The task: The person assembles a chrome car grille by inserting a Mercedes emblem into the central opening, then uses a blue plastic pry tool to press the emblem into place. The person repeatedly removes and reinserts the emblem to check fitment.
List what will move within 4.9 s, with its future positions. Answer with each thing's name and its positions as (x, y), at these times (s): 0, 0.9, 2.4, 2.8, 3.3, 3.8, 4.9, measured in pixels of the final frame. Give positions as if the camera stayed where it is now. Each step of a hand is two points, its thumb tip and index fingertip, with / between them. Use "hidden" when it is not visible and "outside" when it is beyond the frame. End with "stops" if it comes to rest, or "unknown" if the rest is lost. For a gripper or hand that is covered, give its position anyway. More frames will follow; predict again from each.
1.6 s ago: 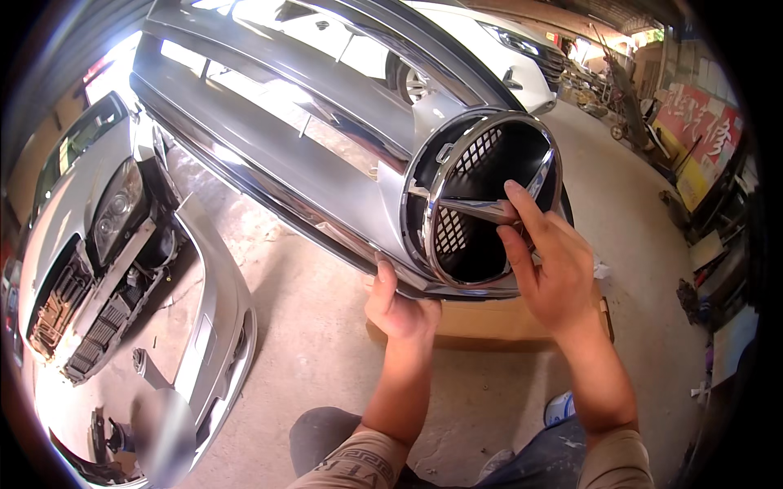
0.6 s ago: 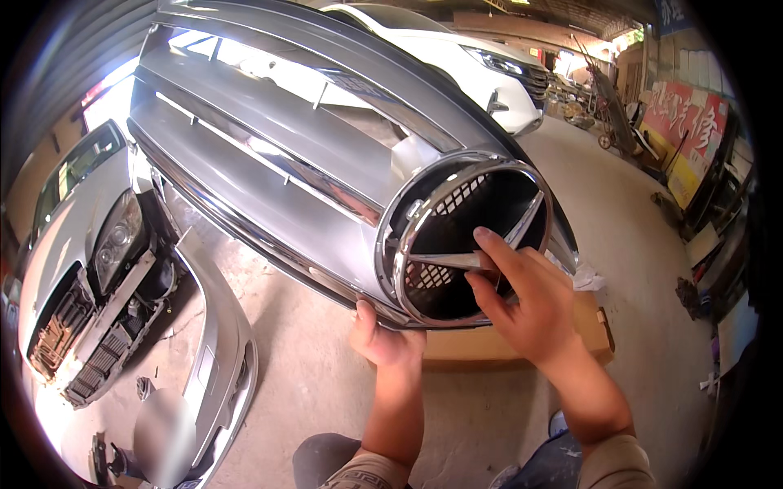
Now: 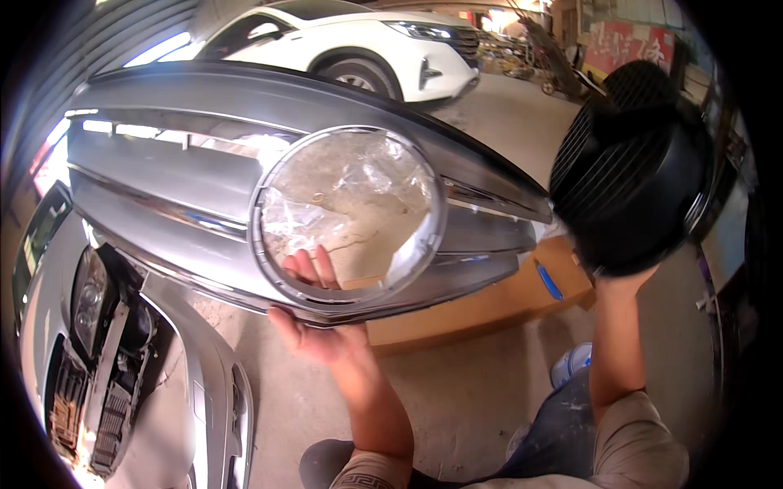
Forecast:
silver chrome car grille: (239, 202) (232, 208) (266, 185) (262, 185) (267, 187) (254, 188) (261, 193)
round Mercedes star emblem with black mesh housing: (630, 171) (597, 164) (569, 157) (562, 180) (570, 177) (580, 179) (547, 198)
left hand: (262, 315)/(279, 268) (263, 317)/(281, 269) (281, 297)/(289, 250) (276, 298)/(285, 249) (281, 296)/(290, 248) (271, 302)/(287, 254) (282, 298)/(297, 257)
right hand: (634, 213)/(635, 190) (615, 193)/(632, 157) (593, 169)/(564, 163) (588, 189)/(558, 171) (582, 188)/(555, 171) (611, 201)/(585, 184) (542, 233)/(565, 208)

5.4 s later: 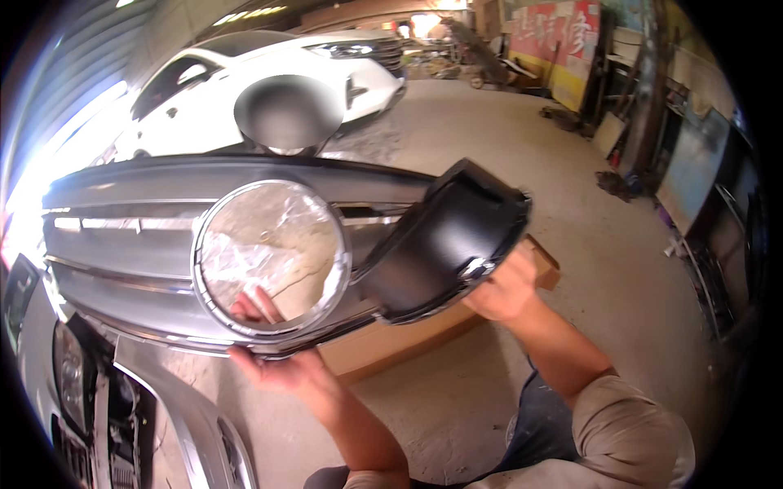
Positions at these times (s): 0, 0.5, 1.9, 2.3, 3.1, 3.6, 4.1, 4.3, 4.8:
silver chrome car grille: (184, 251) (189, 247) (196, 248) (195, 241) (200, 252) (205, 258) (218, 256) (219, 253) (215, 249)
round Mercedes star emblem with black mesh housing: (447, 242) (426, 242) (525, 211) (490, 219) (342, 271) (294, 272) (297, 265) (300, 261) (298, 258)
left hand: (224, 350)/(226, 306) (225, 348)/(230, 304) (230, 349)/(234, 302) (227, 347)/(235, 301) (238, 352)/(243, 300) (240, 355)/(237, 299) (250, 353)/(248, 307) (254, 353)/(247, 309) (252, 365)/(238, 319)
right hand: (454, 274)/(452, 270) (451, 266)/(437, 262) (540, 219)/(508, 198) (518, 216)/(492, 193) (366, 303)/(359, 257) (308, 296)/(302, 263) (312, 284)/(312, 249) (317, 279)/(316, 243) (320, 275)/(315, 234)

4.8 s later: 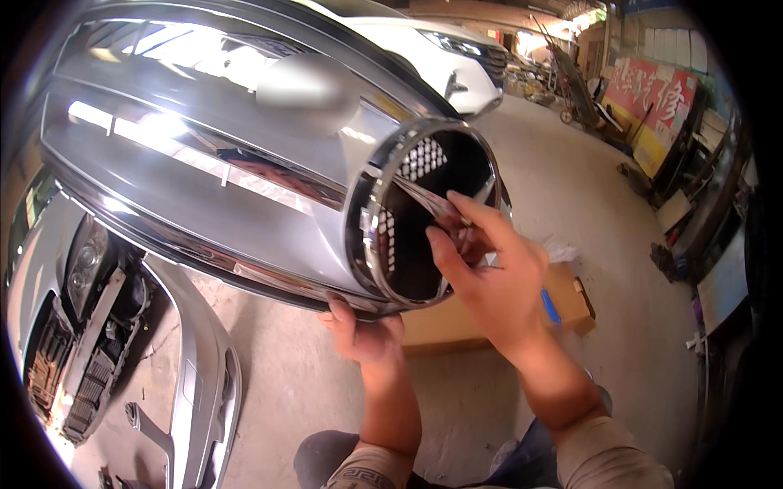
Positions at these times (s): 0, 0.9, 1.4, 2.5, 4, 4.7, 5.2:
silver chrome car grille: (330, 177) (312, 181) (325, 182) (347, 229) (396, 165) (395, 381) outside
round Mercedes star emblem with black mesh housing: (428, 211) (429, 214) (428, 215) (438, 195) (481, 216) (495, 372) (484, 478)
left hand: (328, 303)/(323, 254) (302, 292)/(322, 237) (332, 296)/(326, 239) (359, 278)/(357, 238) (371, 286)/(390, 245) (474, 478)/(470, 460) outside
right hand: (441, 234)/(456, 195) (434, 239)/(449, 204) (438, 236)/(453, 201) (442, 211)/(460, 180) (545, 204)/(539, 151) (524, 274)/(516, 290) (459, 396)/(458, 388)

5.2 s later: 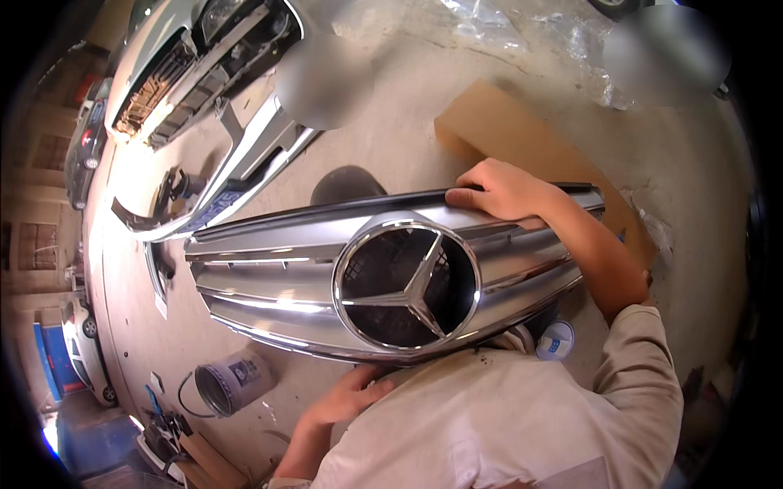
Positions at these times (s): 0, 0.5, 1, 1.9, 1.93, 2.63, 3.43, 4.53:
silver chrome car grille: (321, 281) (333, 270) (340, 280) (341, 274) (339, 273) (463, 193) (514, 154) outside
round Mercedes star emblem with black mesh housing: (407, 287) (406, 260) (407, 262) (404, 253) (403, 253) (405, 215) (519, 179) (582, 165)
left hand: (392, 385)/(400, 366) (319, 186)/(328, 184) (370, 188)/(363, 195) (371, 185)/(367, 191) (370, 185)/(366, 191) (364, 168)/(365, 172) (374, 166)/(370, 174) (189, 84)/(156, 41)
right hand: (452, 198)/(467, 203) (428, 181)/(447, 185) (424, 183)/(427, 157) (428, 275)/(398, 257) (427, 275)/(398, 257) (413, 256)/(396, 243) (513, 201)/(520, 169) (581, 187)/(594, 161)

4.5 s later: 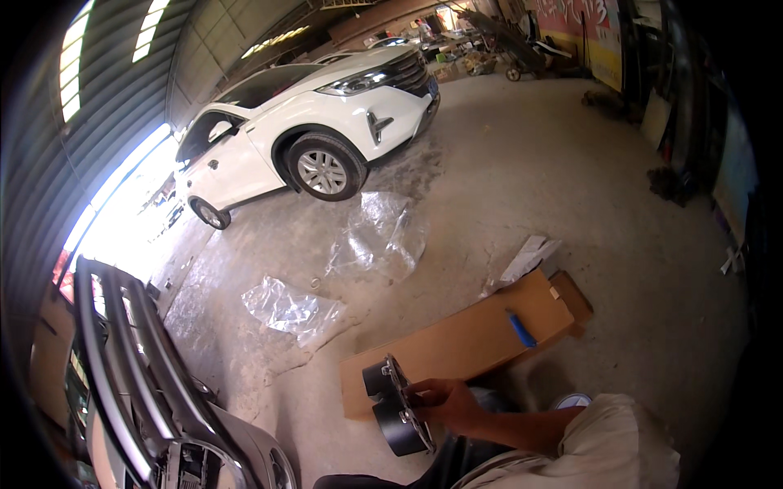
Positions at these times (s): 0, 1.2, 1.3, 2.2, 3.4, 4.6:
silver chrome car grille: (153, 397) (161, 404) (167, 409) (151, 407) (161, 418) (155, 416)
round Mercedes star emblem with black mesh housing: (398, 406) (442, 350) (445, 346) (473, 314) (455, 327) (450, 330)
left hand: outside/(145, 486) (139, 459)/(133, 455) (144, 463)/(139, 458) (189, 461)/(198, 446) (202, 471)/(209, 459) (208, 482)/(200, 471)
right hand: (410, 416)/(402, 391) (453, 363)/(450, 334) (455, 359)/(453, 328) (484, 325)/(484, 294) (469, 339)/(467, 311) (464, 343)/(462, 314)

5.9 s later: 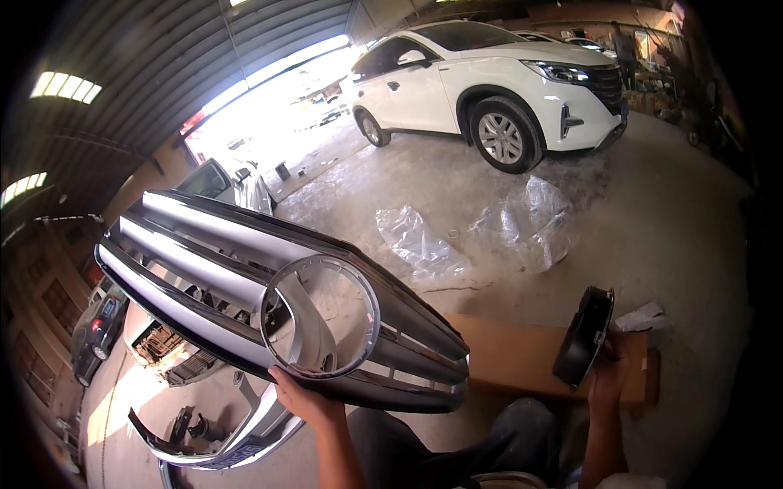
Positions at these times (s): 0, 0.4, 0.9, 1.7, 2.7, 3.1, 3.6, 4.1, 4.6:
silver chrome car grille: (251, 293) (251, 293) (248, 286) (248, 270) (268, 248) (295, 262) (288, 283) (301, 275) (308, 272)
round Mercedes star emblem with black mesh housing: (584, 337) (578, 340) (583, 341) (598, 345) (584, 334) (554, 325) (514, 318) (512, 307) (489, 297)
left hand: (268, 369)/(291, 371) (264, 372)/(283, 370) (266, 363)/(280, 349) (266, 355)/(284, 337) (307, 323)/(292, 316) (299, 321)/(310, 320) (295, 339)/(313, 343) (302, 336)/(324, 338) (307, 330)/(328, 325)
right hand: (592, 349)/(600, 326) (586, 352)/(597, 329) (590, 351)/(596, 333) (619, 353)/(608, 337) (587, 351)/(595, 332) (562, 327)/(563, 316) (541, 318)/(522, 308) (542, 310)/(518, 290) (490, 305)/(489, 289)

